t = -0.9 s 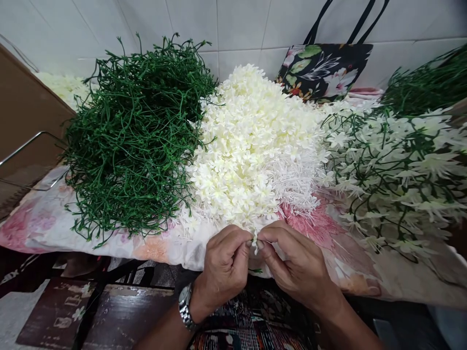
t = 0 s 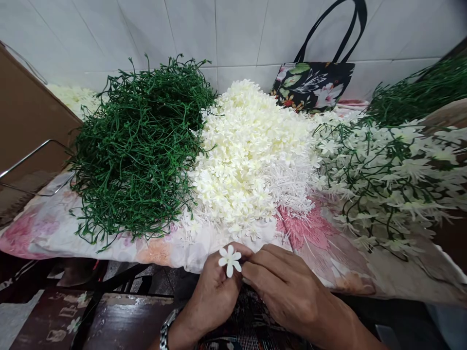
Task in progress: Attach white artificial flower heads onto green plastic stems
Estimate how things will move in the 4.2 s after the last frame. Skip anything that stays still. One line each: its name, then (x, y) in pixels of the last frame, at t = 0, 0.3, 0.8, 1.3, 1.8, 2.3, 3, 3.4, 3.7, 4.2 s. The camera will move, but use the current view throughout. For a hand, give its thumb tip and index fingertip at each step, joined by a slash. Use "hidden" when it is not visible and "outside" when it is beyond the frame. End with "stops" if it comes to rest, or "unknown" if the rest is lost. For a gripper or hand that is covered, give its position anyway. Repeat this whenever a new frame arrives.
green stem with white flower: (231, 262) (214, 250) (247, 249) (233, 236) (233, 238) (232, 232) (217, 258) (229, 277) (219, 244) (222, 254)
white flower head: hidden hidden (255, 241) (260, 243) (260, 244) (253, 240) (252, 258) (254, 256) (249, 251) (251, 255)
left hand: (250, 264)/(258, 270) (233, 245)/(239, 251) (244, 247)/(261, 245) (253, 238)/(253, 244) (257, 242)/(252, 249) (257, 237)/(248, 240) (246, 255)/(250, 259) (246, 256)/(257, 262) (248, 247)/(245, 255) (247, 254)/(252, 257)
right hand: (255, 276)/(242, 282) (265, 233)/(260, 238) (267, 236)/(263, 246) (273, 240)/(262, 238) (294, 234)/(282, 236) (291, 236)/(284, 240) (265, 261)/(258, 270) (266, 258)/(259, 271) (261, 256)/(255, 252) (261, 253)/(259, 259)

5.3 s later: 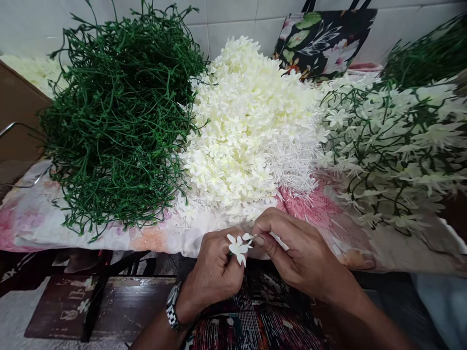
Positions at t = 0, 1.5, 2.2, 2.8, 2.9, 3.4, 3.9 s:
green stem with white flower: (238, 249) (229, 241) (231, 239) (229, 243) (232, 246) (236, 248) hidden
white flower head: (248, 237) (250, 235) (240, 234) (252, 239) (254, 241) (257, 241) hidden
left hand: (241, 248)/(239, 264) (243, 238)/(238, 258) (236, 237)/(235, 254) (243, 239)/(249, 253) (246, 240)/(250, 255) (251, 242)/(258, 250) unknown
right hand: (260, 233)/(258, 244) (253, 236)/(248, 235) (248, 231)/(245, 242) (266, 243)/(260, 236) (264, 241)/(258, 243) (271, 238)/(266, 246) outside

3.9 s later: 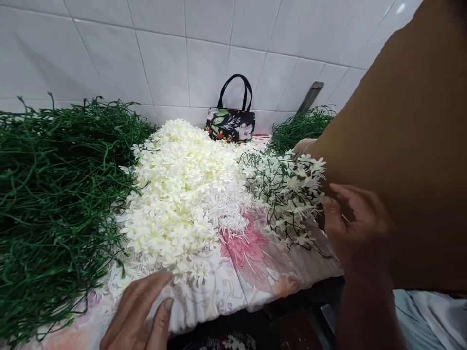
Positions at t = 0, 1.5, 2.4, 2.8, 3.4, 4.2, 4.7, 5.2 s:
green branched plastic stem: hidden hidden (175, 286) (174, 309) (156, 300) (173, 291) (172, 290) (174, 293)
right hand: (328, 198)/(323, 186) (196, 277)/(193, 274) (183, 300)/(192, 321) (185, 316)/(187, 337) (212, 264)/(206, 273) (205, 296)/(200, 307) (240, 235)/(239, 244) (243, 251)/(246, 264)

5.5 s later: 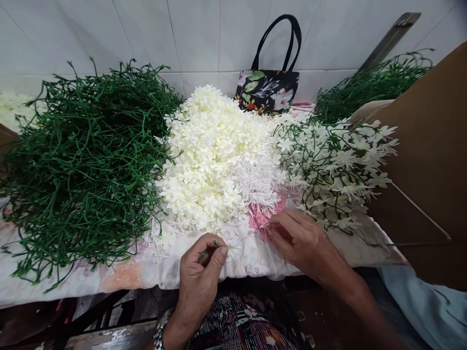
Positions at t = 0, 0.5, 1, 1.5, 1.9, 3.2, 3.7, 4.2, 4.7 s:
green branched plastic stem: (209, 251) (200, 251) (214, 275) (208, 261) (202, 260) (223, 274) (222, 271) (222, 269) (215, 268)
white flower head: hidden hidden (228, 250) (231, 261) (230, 260) (237, 265) (233, 258) stops
left hand: (224, 246)/(223, 253) (217, 243)/(218, 251) (219, 260)/(229, 259) (224, 257)/(229, 262) (226, 257)/(227, 261) (225, 267)/(225, 291) (223, 267)/(221, 287) (223, 266)/(226, 285) (226, 261)/(228, 283)
right hand: (271, 225)/(269, 231) (258, 245)/(253, 251) (239, 248)/(234, 257) (239, 256)/(236, 269) (237, 264)/(233, 255) (245, 257)/(236, 271) (241, 252)/(234, 266) (237, 253)/(234, 266) (241, 264)/(236, 267)

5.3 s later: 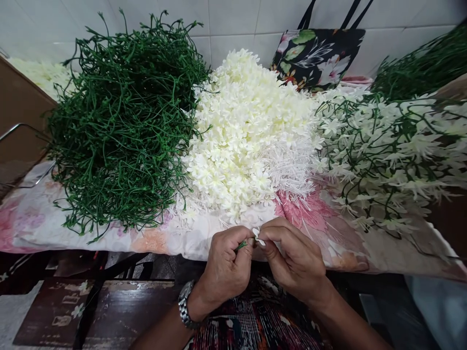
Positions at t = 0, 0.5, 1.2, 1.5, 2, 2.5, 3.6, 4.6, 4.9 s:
green branched plastic stem: (244, 243) (244, 242) (234, 236) (238, 235) (254, 232) (253, 234) (239, 234) (222, 241) (218, 237)
white flower head: (258, 237) (255, 235) (256, 233) (257, 229) (279, 226) (278, 237) (268, 239) (244, 265) (229, 299)
left hand: (249, 237)/(244, 258) (248, 236)/(238, 256) (255, 234)/(246, 245) (254, 237)/(250, 250) (252, 229)/(258, 232) (245, 231)/(262, 234) (238, 232)/(248, 235) (215, 230)/(227, 243) (242, 229)/(245, 229)
right hand: (266, 238)/(260, 245) (263, 237)/(255, 245) (281, 234)/(275, 234) (265, 238)/(266, 234) (284, 232)/(280, 239) (301, 200)/(295, 207) (271, 235)/(262, 239) (256, 209)/(249, 216) (269, 221)/(267, 222)

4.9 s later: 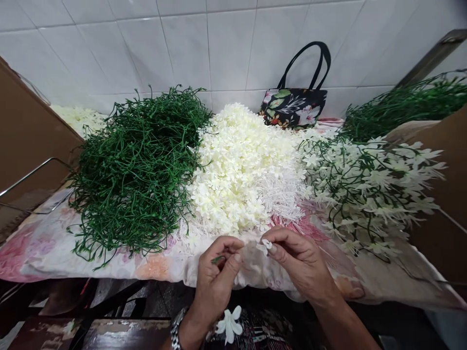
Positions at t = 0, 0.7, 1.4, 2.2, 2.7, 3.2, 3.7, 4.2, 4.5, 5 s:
green branched plastic stem: (220, 261) (237, 264) (231, 266) (230, 270) (224, 267) (223, 269) (244, 273) (259, 272) (262, 270) (260, 267)
white flower head: (230, 324) (256, 318) (250, 329) (240, 335) (237, 329) (242, 331) (250, 338) outside (257, 337) (259, 326)
white flower head: (266, 246) (265, 252) (263, 259) (266, 262) (257, 264) (251, 258) (265, 281) (272, 270) (278, 265) (270, 261)
left hand: (241, 253)/(243, 253) (253, 255)/(253, 268) (258, 263)/(257, 272) (258, 260)/(261, 267) (258, 262)/(253, 255) (249, 258)/(247, 251) (251, 265)/(256, 268) (260, 267)/(264, 279) (268, 268)/(265, 278) (259, 266)/(267, 279)
right hand: (265, 245)/(263, 245) (300, 235)/(294, 238) (275, 258)/(270, 261) (272, 260)/(268, 263) (265, 267)/(260, 260) (256, 259)/(255, 265) (266, 276)/(265, 283) (278, 268)/(278, 277) (285, 265)/(284, 274) (280, 266)/(273, 274)

